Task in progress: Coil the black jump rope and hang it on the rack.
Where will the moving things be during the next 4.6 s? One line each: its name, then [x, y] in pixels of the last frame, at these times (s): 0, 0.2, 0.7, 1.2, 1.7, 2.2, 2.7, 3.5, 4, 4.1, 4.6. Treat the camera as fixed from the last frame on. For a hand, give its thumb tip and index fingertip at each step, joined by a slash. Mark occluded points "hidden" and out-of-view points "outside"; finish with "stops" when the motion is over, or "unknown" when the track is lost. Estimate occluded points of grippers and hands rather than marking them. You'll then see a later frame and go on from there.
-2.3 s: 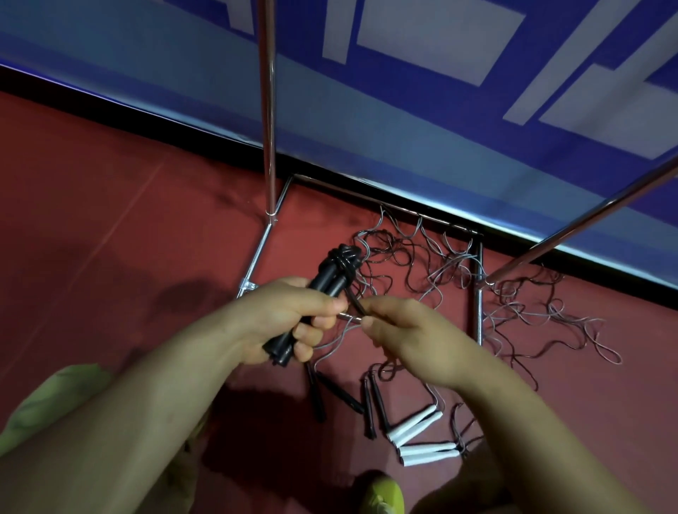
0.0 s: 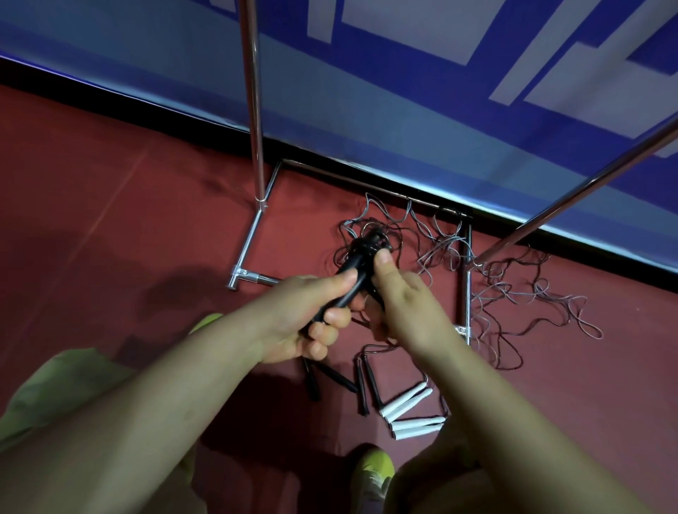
black jump rope: [352, 276] [352, 278] [366, 281] [362, 279] [360, 274] [412, 320] [423, 337] [390, 297] [387, 315] [387, 315] [398, 317]
left hand: [362, 271]/[363, 305] [358, 276]/[356, 307] [372, 312]/[347, 312] [363, 279]/[362, 313] [363, 285]/[355, 309] [409, 331]/[386, 318] [415, 314]/[465, 405] [381, 280]/[381, 334] [391, 325]/[359, 320] [391, 331]/[359, 322] [375, 280]/[399, 362]
right hand: [380, 247]/[363, 311] [387, 244]/[356, 297] [367, 251]/[382, 293] [376, 245]/[368, 289] [378, 257]/[394, 310] [428, 282]/[414, 331] [447, 310]/[416, 338] [422, 278]/[406, 343] [394, 284]/[396, 343] [399, 287]/[403, 339] [426, 293]/[400, 320]

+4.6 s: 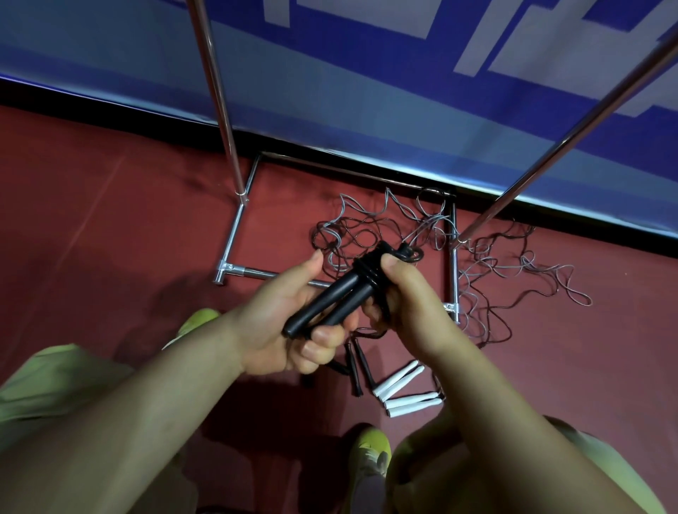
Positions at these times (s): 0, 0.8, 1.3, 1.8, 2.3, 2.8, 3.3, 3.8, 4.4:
black jump rope: [355, 286] [343, 274] [354, 292] [344, 288] [343, 287] [359, 288] [343, 280] [349, 287] [362, 295]
left hand: [329, 252]/[356, 328] [332, 277]/[313, 301] [334, 261]/[350, 324] [336, 273]/[346, 327] [339, 292]/[316, 309] [328, 267]/[385, 335] [326, 268]/[346, 321] [334, 284]/[337, 296] [330, 277]/[373, 359]
right hand: [378, 260]/[362, 292] [353, 257]/[348, 316] [371, 269]/[377, 302] [363, 259]/[367, 318] [350, 263]/[340, 307] [365, 270]/[362, 291] [363, 262]/[367, 323] [354, 260]/[348, 310] [374, 288]/[371, 305]

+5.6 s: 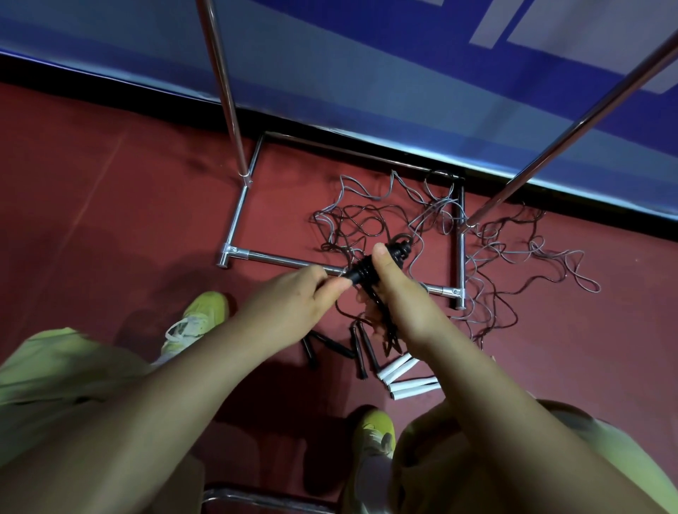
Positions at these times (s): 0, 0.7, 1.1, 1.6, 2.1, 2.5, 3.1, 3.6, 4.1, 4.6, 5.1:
black jump rope: [358, 273] [355, 282] [351, 282] [350, 278] [366, 275] [359, 270] [354, 252] [344, 249] [368, 272] [352, 263] [354, 270]
left hand: [349, 279]/[323, 294] [331, 253]/[352, 320] [336, 253]/[347, 322] [334, 270]/[327, 303] [367, 287]/[362, 314] [345, 261]/[353, 323] [332, 247]/[342, 301] [327, 252]/[316, 282] [360, 267]/[358, 306] [338, 255]/[343, 300] [337, 266]/[324, 303]
right hand: [369, 241]/[358, 294] [365, 255]/[351, 315] [367, 257]/[364, 307] [358, 256]/[336, 294] [372, 267]/[354, 288] [374, 264]/[342, 281] [374, 246]/[366, 288] [380, 237]/[346, 288] [373, 258]/[386, 281] [362, 251]/[356, 299] [358, 258]/[343, 311]

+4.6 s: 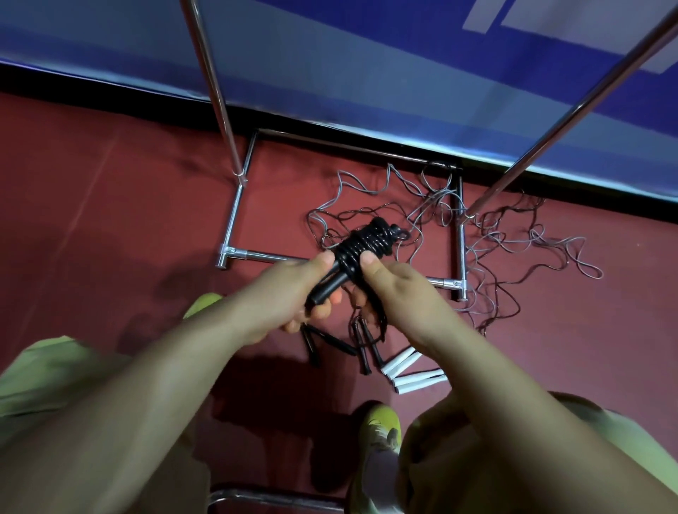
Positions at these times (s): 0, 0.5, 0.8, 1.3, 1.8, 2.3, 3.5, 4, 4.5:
black jump rope: [350, 260] [352, 267] [362, 273] [371, 274] [349, 265] [345, 263] [345, 268] [343, 275] [360, 281]
left hand: [335, 252]/[342, 298] [335, 263]/[323, 302] [351, 279]/[338, 295] [356, 265]/[394, 322] [339, 247]/[345, 303] [321, 246]/[318, 267] [332, 254]/[347, 307] [330, 266]/[311, 292] [348, 267]/[368, 346]
right hand: [359, 247]/[355, 297] [356, 255]/[342, 309] [360, 253]/[367, 285] [378, 265]/[357, 296] [355, 252]/[366, 306] [363, 246]/[330, 300] [354, 261]/[347, 311] [355, 251]/[342, 312] [375, 267]/[372, 289]

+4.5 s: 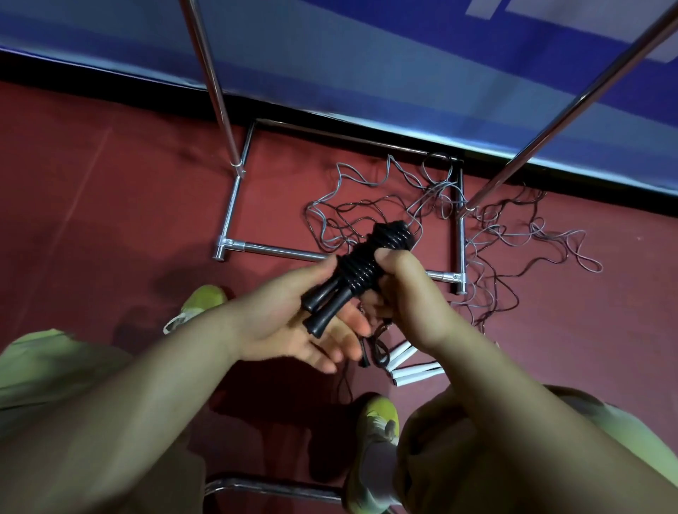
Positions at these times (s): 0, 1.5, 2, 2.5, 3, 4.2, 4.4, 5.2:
black jump rope: [358, 273] [359, 268] [366, 271] [349, 256] [357, 270] [346, 269] [344, 270] [358, 269]
left hand: [346, 259]/[366, 339] [346, 272]/[321, 287] [352, 246]/[378, 325] [340, 258]/[338, 292] [359, 285]/[343, 303] [320, 245]/[339, 320] [327, 248]/[337, 316] [347, 261]/[327, 301]
right hand: [373, 259]/[370, 282] [359, 244]/[354, 291] [380, 254]/[357, 290] [359, 248]/[362, 305] [357, 247]/[368, 294] [354, 250]/[361, 294] [360, 255]/[363, 304] [359, 249]/[381, 297]

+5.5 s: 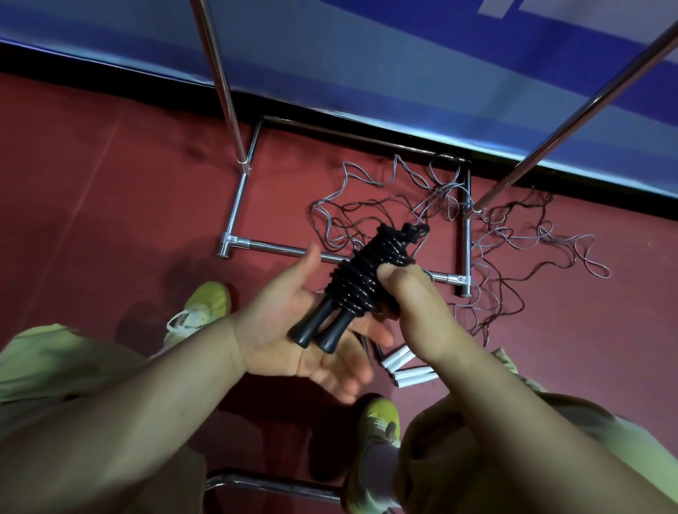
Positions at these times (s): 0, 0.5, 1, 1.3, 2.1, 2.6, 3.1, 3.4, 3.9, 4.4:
black jump rope: [360, 281] [344, 275] [353, 275] [354, 284] [345, 280] [353, 272] [356, 278] [345, 281] [337, 290] [342, 276]
left hand: [335, 249]/[391, 349] [333, 250]/[338, 319] [359, 280]/[329, 309] [350, 256]/[364, 333] [335, 248]/[347, 316] [353, 278]/[342, 288] [359, 301]/[369, 275] [355, 310]/[363, 276] [326, 251]/[357, 315] [337, 247]/[342, 298]
right hand: [370, 278]/[377, 302] [359, 260]/[382, 305] [359, 254]/[343, 304] [371, 273]/[363, 298] [359, 261]/[372, 312] [368, 247]/[357, 305] [362, 263]/[366, 296] [357, 259]/[363, 308] [358, 271]/[352, 295] [358, 253]/[375, 310]

